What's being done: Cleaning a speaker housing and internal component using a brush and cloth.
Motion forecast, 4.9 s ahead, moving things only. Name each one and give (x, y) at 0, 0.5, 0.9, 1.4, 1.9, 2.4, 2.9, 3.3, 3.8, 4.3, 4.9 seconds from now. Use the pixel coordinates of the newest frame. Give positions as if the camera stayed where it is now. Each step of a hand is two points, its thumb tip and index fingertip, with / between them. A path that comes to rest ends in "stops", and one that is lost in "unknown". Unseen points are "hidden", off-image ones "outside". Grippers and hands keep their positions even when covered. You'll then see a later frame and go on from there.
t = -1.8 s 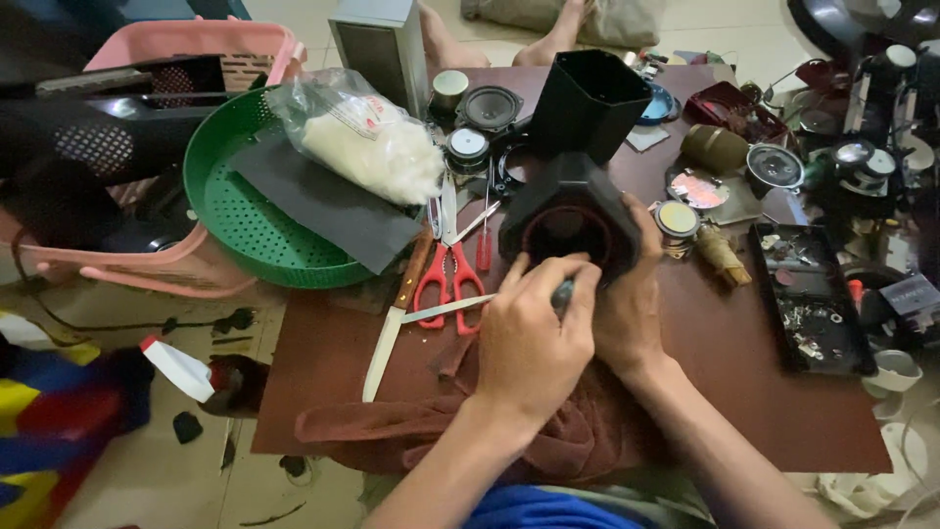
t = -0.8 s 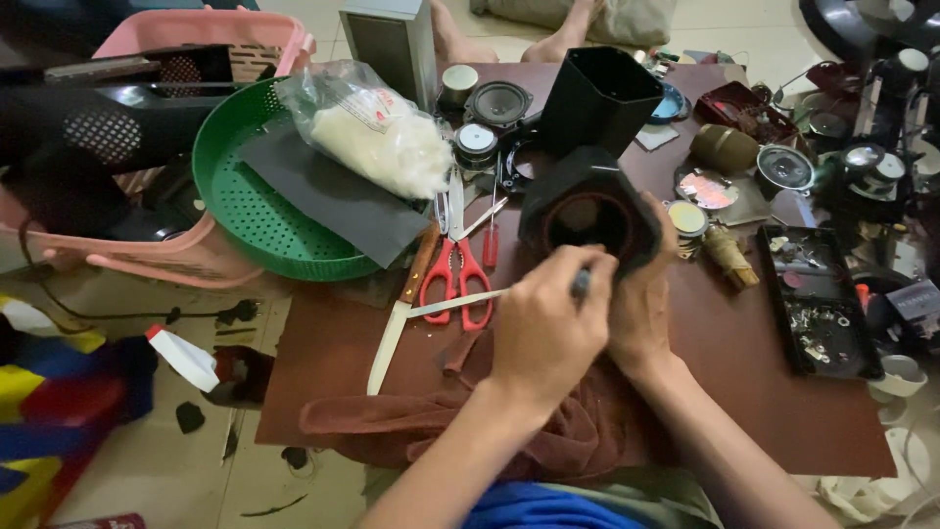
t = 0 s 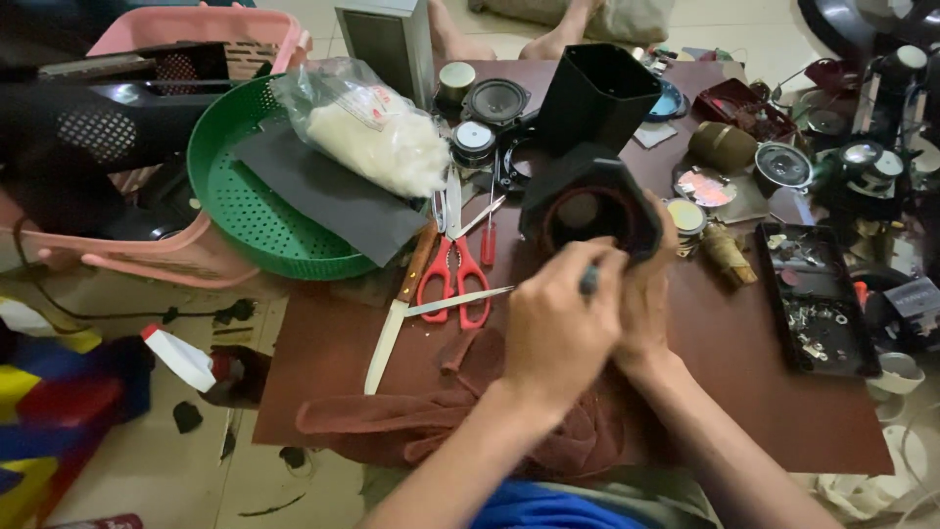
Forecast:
black speaker housing with red-rimmed round opening: (590, 206) (582, 204) (578, 217) (612, 207) (601, 206) (595, 203) (587, 203) (589, 200) (580, 205) (583, 200) (593, 200)
blue and grey toothbrush: (590, 276) (589, 274) (569, 290) (615, 293) (623, 298) (619, 290) (608, 277) (633, 288) (596, 284) (615, 291) (611, 289)
left hand: (617, 256)/(607, 243) (607, 268)/(601, 259) (612, 287)/(608, 277) (639, 283)/(629, 267) (654, 277)/(636, 274) (654, 265)/(632, 269) (634, 266)/(619, 262) (654, 278)/(636, 271) (620, 271)/(606, 259) (639, 270)/(627, 264) (639, 268)/(628, 260)
right hand: (589, 255)/(661, 203) (571, 281)/(651, 200) (567, 282)/(639, 196) (590, 258)/(689, 194) (629, 258)/(675, 193) (618, 258)/(672, 197) (584, 258)/(663, 196) (649, 256)/(658, 194) (581, 260)/(666, 201) (584, 264)/(663, 196) (589, 251)/(670, 192)

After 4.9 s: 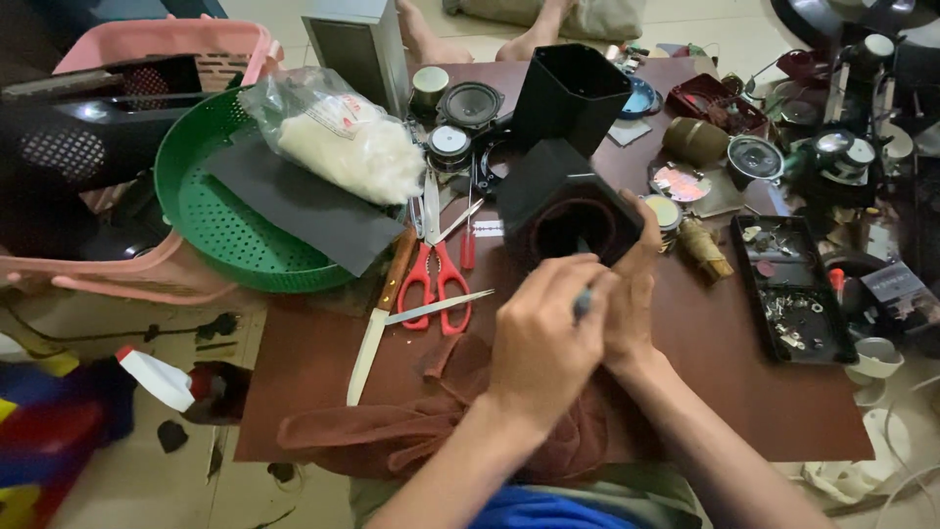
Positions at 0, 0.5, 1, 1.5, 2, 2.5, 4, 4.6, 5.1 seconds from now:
black speaker housing with red-rimmed round opening: (567, 207) (539, 196) (524, 220) (552, 232) (562, 217) (557, 232) (549, 238) stops
blue and grey toothbrush: (583, 297) (557, 278) (515, 274) (516, 271) (544, 278) (533, 284) (524, 268) stops
left hand: (609, 275)/(599, 267) (575, 265)/(572, 253) (548, 264)/(544, 254) (555, 265)/(553, 256) (582, 266)/(568, 253) (577, 283)/(563, 272) (533, 254)/(533, 259) (527, 260)/(532, 260) (525, 259)/(532, 258)
right hand: (565, 257)/(641, 198) (539, 276)/(610, 199) (524, 301)/(593, 203) (527, 287)/(616, 210) (546, 269)/(629, 204) (539, 282)/(621, 200) (529, 290)/(613, 196) stops

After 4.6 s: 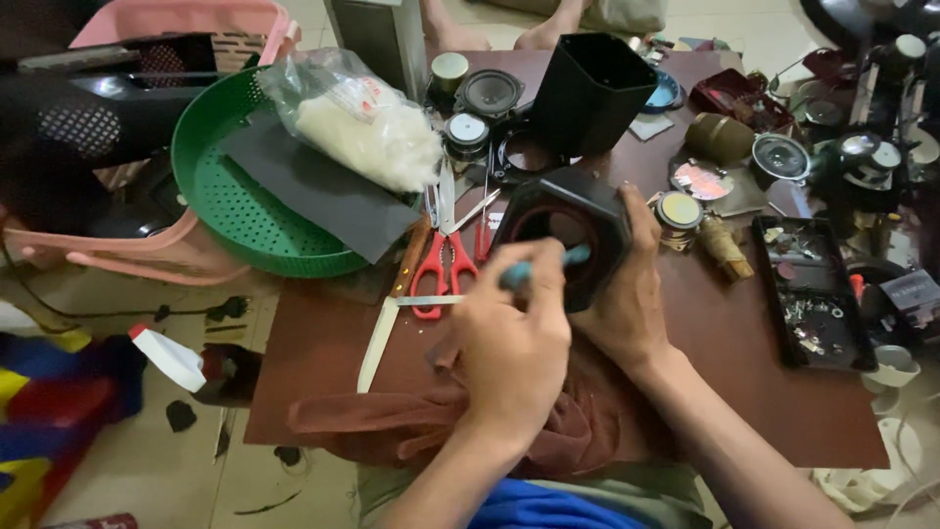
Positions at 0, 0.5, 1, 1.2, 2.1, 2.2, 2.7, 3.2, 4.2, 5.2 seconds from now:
black speaker housing with red-rimmed round opening: (564, 231) (564, 232) (556, 235) (556, 229) (566, 224) (566, 221) (561, 224) (560, 229) (580, 212) (585, 207)
blue and grey toothbrush: (546, 264) (541, 261) (533, 274) (533, 261) (553, 289) (545, 290) (532, 298) (546, 313) (568, 298) (583, 278)
left hand: (549, 251)/(552, 253) (547, 251)/(552, 250) (566, 254)/(561, 249) (567, 250)/(564, 247) (582, 274)/(580, 268) (584, 274)/(583, 268) (558, 292)/(549, 287) (578, 302)/(570, 290) (599, 284)/(588, 281) (614, 269)/(609, 261)
right hand: (542, 283)/(636, 195) (548, 281)/(633, 194) (553, 308)/(643, 188) (558, 304)/(631, 191) (567, 270)/(636, 214) (568, 268)/(636, 215) (559, 308)/(641, 204) (552, 302)/(627, 204) (566, 280)/(656, 186) (580, 267)/(644, 191)

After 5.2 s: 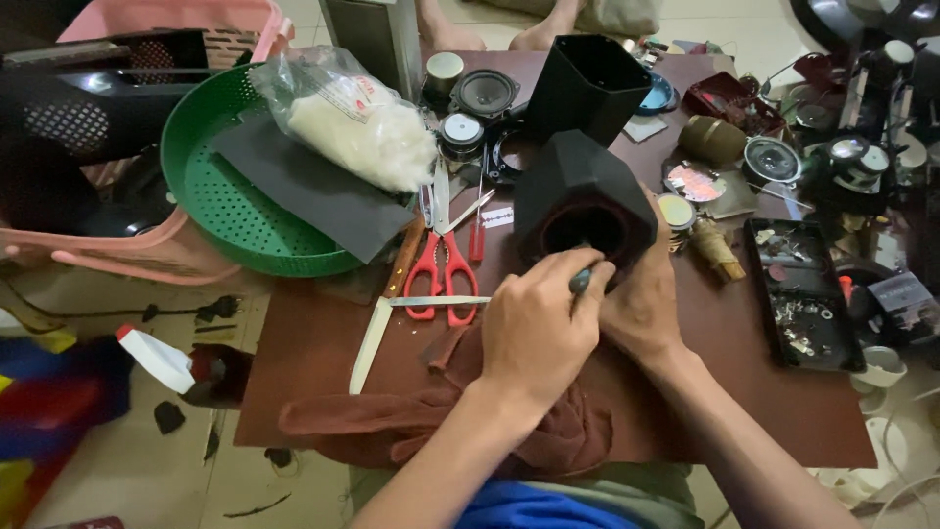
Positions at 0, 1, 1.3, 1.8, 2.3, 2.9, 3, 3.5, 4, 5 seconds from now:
black speaker housing with red-rimmed round opening: (583, 206) (521, 211) (527, 207) (567, 208) (589, 218) (581, 206) (575, 205) (581, 200) (585, 194) (580, 207)
blue and grey toothbrush: (582, 276) (596, 298) (539, 301) (563, 289) (583, 289) (586, 296) (567, 288) (585, 271) (618, 276) (588, 288)
left hand: (613, 267)/(608, 259) (604, 296)/(612, 283) (571, 289)/(557, 260) (579, 274)/(576, 265) (612, 283)/(599, 271) (615, 288)/(600, 282) (603, 275)/(589, 268) (615, 258)/(606, 250) (641, 263)/(630, 249) (619, 276)/(606, 275)
right hand: (577, 265)/(643, 190) (565, 288)/(609, 203) (571, 286)/(590, 210) (578, 276)/(632, 213) (567, 285)/(680, 191) (582, 272)/(650, 205) (571, 280)/(650, 201) (584, 258)/(653, 201) (589, 271)/(653, 203) (587, 267)/(657, 207)

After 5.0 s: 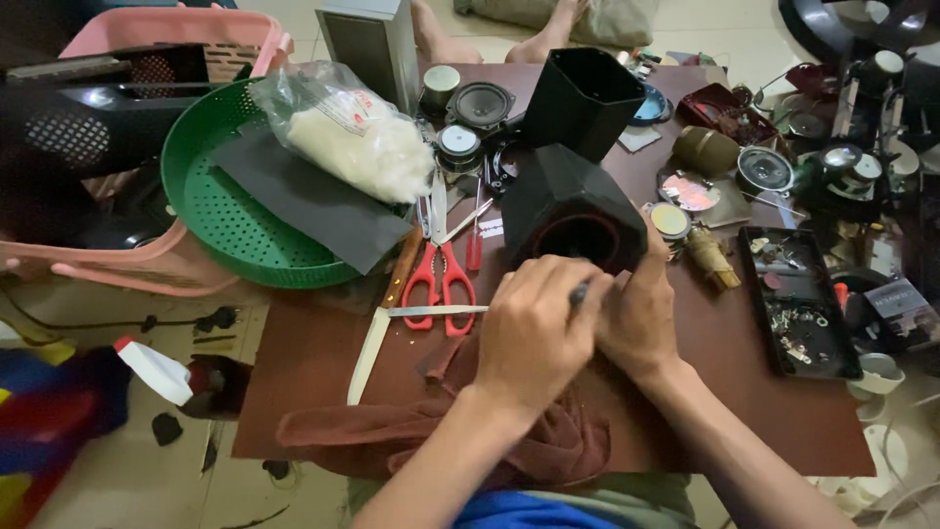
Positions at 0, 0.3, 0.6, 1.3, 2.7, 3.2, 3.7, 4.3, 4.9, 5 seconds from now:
black speaker housing with red-rimmed round opening: (571, 212) (568, 205) (564, 200) (573, 194) (558, 237) (558, 235) (589, 226) stops
blue and grey toothbrush: (579, 292) (584, 291) (590, 274) (596, 271) (567, 332) (555, 343) (502, 239) (522, 230) (583, 267) (527, 227)
left hand: (609, 280)/(596, 279) (614, 275)/(598, 274) (618, 266)/(602, 265) (613, 246)/(607, 233) (597, 325)/(583, 314) (582, 323)/(574, 311) (486, 265)/(487, 242) (507, 286)/(521, 249) (527, 294)/(543, 262) (516, 287)/(529, 252)
right hand: (580, 271)/(647, 211) (588, 271)/(646, 205) (584, 265)/(642, 202) (574, 271)/(640, 215) (547, 311)/(602, 213) (565, 290)/(605, 207) (633, 267)/(700, 200) (578, 285)/(666, 195) stops

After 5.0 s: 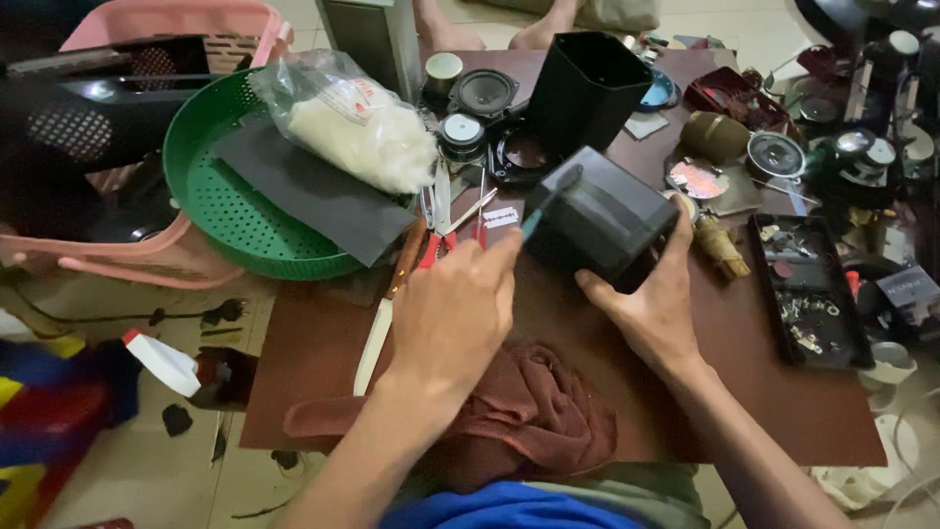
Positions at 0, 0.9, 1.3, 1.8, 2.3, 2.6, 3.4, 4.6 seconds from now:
black speaker housing with red-rimmed round opening: (599, 220) (594, 219) (601, 217) (600, 219) (600, 216) (598, 217) (603, 216) (551, 220)
blue and grey toothbrush: (532, 223) (588, 240) (601, 234) (570, 242) (559, 227) (579, 226) (540, 202) (485, 233)
left hand: (521, 285)/(534, 249) (544, 265)/(559, 238) (570, 262)/(579, 233) (540, 281)/(547, 253) (518, 261)/(529, 232) (546, 251)/(555, 225) (528, 239)/(541, 216) (478, 288)/(485, 257)
right hand: (584, 277)/(680, 191) (582, 279)/(675, 191) (583, 278)/(679, 192) (584, 281)/(682, 194) (583, 277)/(681, 191) (580, 281)/(676, 191) (580, 279)/(677, 191) (548, 309)/(642, 195)

